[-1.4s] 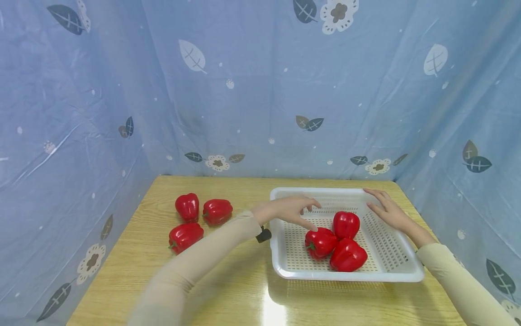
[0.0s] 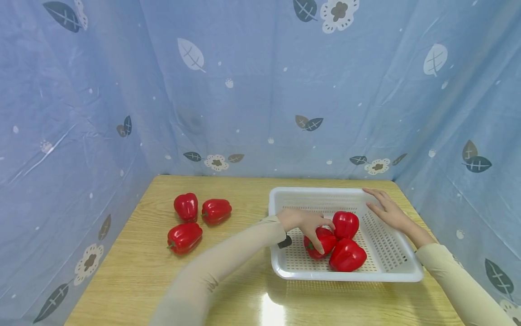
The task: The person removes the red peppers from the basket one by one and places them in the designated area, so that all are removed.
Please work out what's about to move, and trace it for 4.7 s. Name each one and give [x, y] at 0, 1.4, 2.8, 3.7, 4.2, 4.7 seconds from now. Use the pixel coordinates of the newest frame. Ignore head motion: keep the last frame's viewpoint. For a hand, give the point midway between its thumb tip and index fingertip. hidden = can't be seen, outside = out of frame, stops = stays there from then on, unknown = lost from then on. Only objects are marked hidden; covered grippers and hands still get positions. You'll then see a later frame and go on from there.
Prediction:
red bell pepper: [321, 242] [321, 230] [287, 207] [262, 209] [247, 216] [233, 223]
left hand: [331, 244] [328, 233] [292, 209] [265, 211] [250, 219] [236, 227]

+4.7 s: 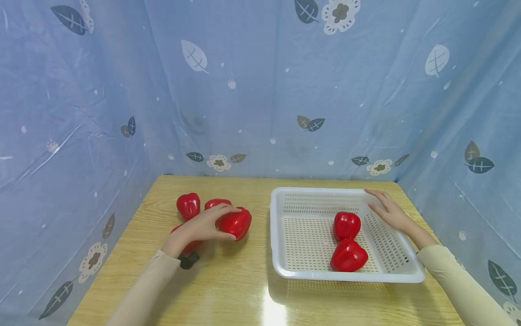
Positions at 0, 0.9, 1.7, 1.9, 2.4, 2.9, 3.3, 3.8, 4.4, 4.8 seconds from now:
red bell pepper: [234, 223] [222, 233] stops
left hand: [238, 227] [226, 236] [223, 236] [222, 235] [225, 230] [239, 219] [251, 215] [267, 210] [294, 210] [308, 210]

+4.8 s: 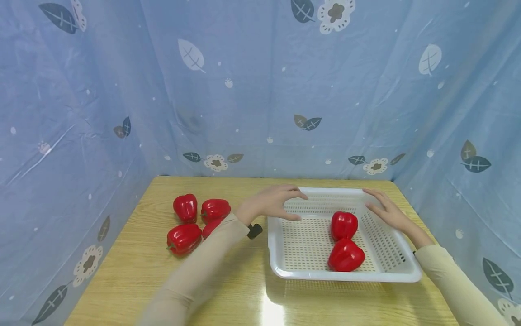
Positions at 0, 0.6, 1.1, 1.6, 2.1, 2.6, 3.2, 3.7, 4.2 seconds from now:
red bell pepper: [344, 225] [344, 225] [344, 225] [344, 225] [344, 225] [345, 225] [344, 220] [345, 217] [338, 215]
left hand: [306, 210] [326, 210] [335, 212] [341, 217] [345, 224] [349, 228] [348, 223] [350, 218] [341, 216]

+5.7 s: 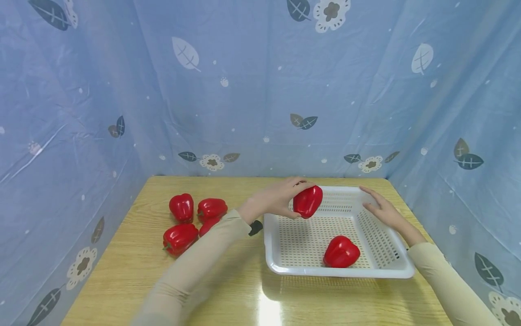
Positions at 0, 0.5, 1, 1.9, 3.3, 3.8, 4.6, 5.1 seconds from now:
red bell pepper: [307, 201] [291, 196] [275, 194] [251, 198] [240, 208] [240, 213] stops
left hand: [309, 203] [293, 197] [276, 196] [250, 199] [241, 208] [241, 206] [256, 195] [276, 195]

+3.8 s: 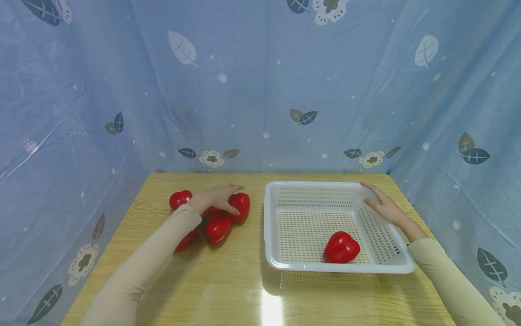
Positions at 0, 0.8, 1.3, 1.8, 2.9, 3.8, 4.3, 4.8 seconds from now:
left hand: [241, 202] [256, 191] [275, 190] [299, 195] [341, 221] [354, 245] [351, 252] [347, 249]

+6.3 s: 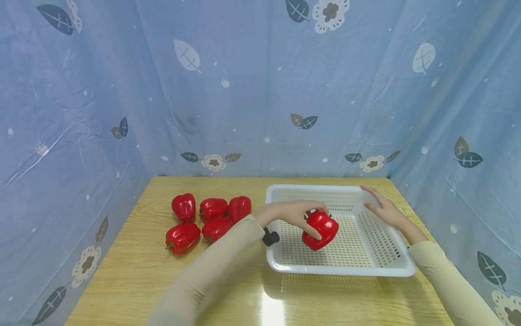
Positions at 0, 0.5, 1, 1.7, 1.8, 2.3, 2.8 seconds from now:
red bell pepper: [320, 231] [308, 226] [291, 216] [264, 209] [261, 210] [248, 220] [244, 228]
left hand: [326, 231] [314, 226] [295, 214] [267, 206] [264, 207] [251, 217] [247, 226]

